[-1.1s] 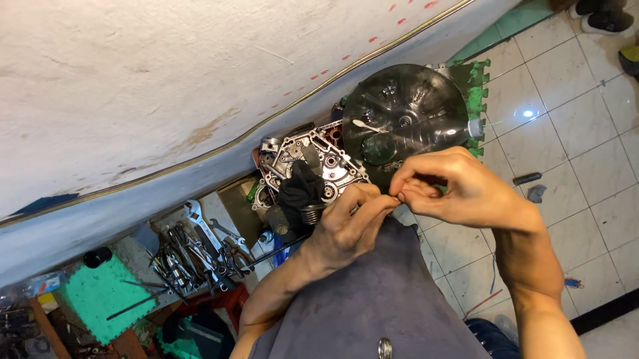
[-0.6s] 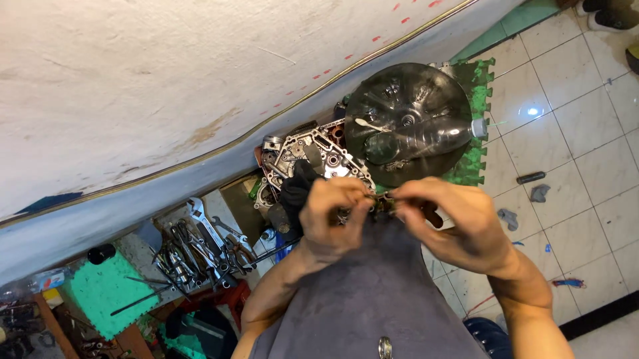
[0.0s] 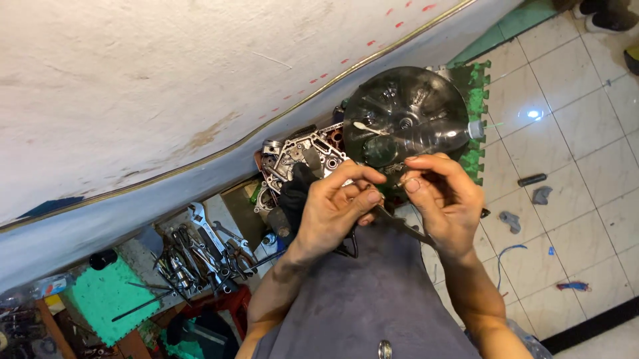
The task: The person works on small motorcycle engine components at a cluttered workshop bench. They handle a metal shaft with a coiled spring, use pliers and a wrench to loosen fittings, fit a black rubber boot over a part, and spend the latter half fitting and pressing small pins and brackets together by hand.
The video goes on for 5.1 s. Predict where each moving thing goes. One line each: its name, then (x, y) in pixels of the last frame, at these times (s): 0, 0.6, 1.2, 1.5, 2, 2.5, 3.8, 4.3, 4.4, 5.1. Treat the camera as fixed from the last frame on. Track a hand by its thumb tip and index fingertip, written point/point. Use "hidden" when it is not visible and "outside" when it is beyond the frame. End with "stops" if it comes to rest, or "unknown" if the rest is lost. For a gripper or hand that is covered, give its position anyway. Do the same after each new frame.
curved dark metal lever bracket: (397, 221) (396, 218) (394, 215) (389, 209) (388, 216) (386, 217) (384, 215) (398, 235) (398, 239) (388, 221)
small metal pin fitting: (396, 177) (384, 191) (382, 191) (377, 189) (378, 191) (376, 193) hidden (386, 210) (384, 217) (378, 201)
left hand: (375, 195)/(381, 178) (375, 191)/(377, 179) (369, 182)/(359, 159) (369, 181)/(353, 161) (374, 185)/(360, 163) (371, 185)/(358, 162) (368, 184)/(376, 181) (378, 212)/(378, 201) (375, 212)/(374, 202) (366, 194)/(363, 190)
right hand: (409, 182)/(409, 163) (391, 192)/(378, 176) (391, 194)/(387, 186) (383, 192)/(382, 188) (382, 198)/(382, 202) (382, 193)/(384, 199) (380, 199)/(380, 189) (387, 218)/(396, 204) (389, 220)/(397, 207) (383, 206)/(387, 205)

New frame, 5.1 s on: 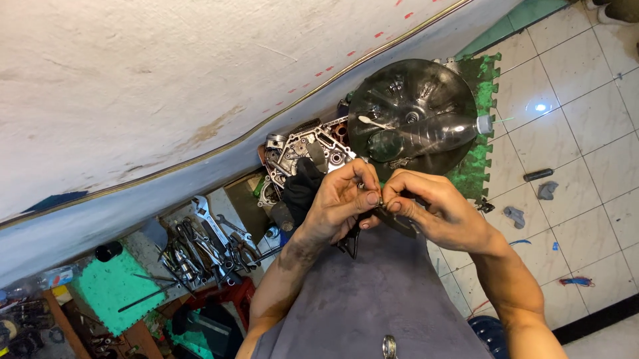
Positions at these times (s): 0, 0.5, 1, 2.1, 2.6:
curved dark metal lever bracket: (392, 221) (398, 226) (400, 214) (385, 190) (384, 198)
small metal pin fitting: (382, 201) (390, 208) (389, 200) (387, 182) (388, 188)
left hand: (371, 194)/(367, 190) (380, 202)/(378, 196) (378, 194)/(372, 186) (374, 183)/(369, 173) (375, 185)/(371, 175)
right hand: (388, 207)/(392, 205) (395, 209)/(399, 210) (401, 202)/(399, 193) (388, 183)/(398, 181) (400, 188)/(404, 190)

